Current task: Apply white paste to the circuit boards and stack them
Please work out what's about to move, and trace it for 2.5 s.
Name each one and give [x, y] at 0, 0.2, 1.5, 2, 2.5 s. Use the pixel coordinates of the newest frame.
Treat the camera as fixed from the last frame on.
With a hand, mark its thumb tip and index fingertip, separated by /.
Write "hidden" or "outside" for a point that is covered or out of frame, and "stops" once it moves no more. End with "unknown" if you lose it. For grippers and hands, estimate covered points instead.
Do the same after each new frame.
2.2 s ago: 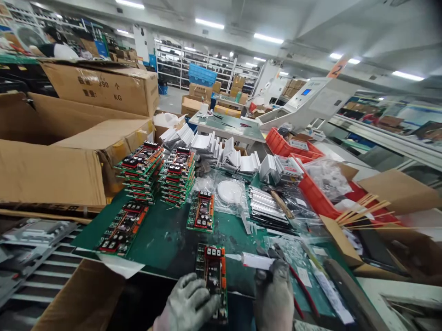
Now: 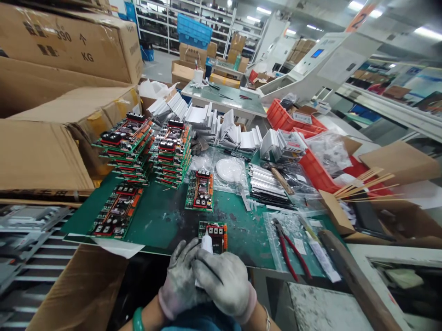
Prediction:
white paste tube: [206, 248] [217, 252] hidden hidden hidden
left hand: [212, 279]/[208, 251] [218, 289]/[211, 253] [219, 292]/[210, 252] [217, 285]/[212, 252] [219, 292]/[207, 260]
right hand: [200, 275]/[192, 267] [216, 278]/[208, 271] unknown

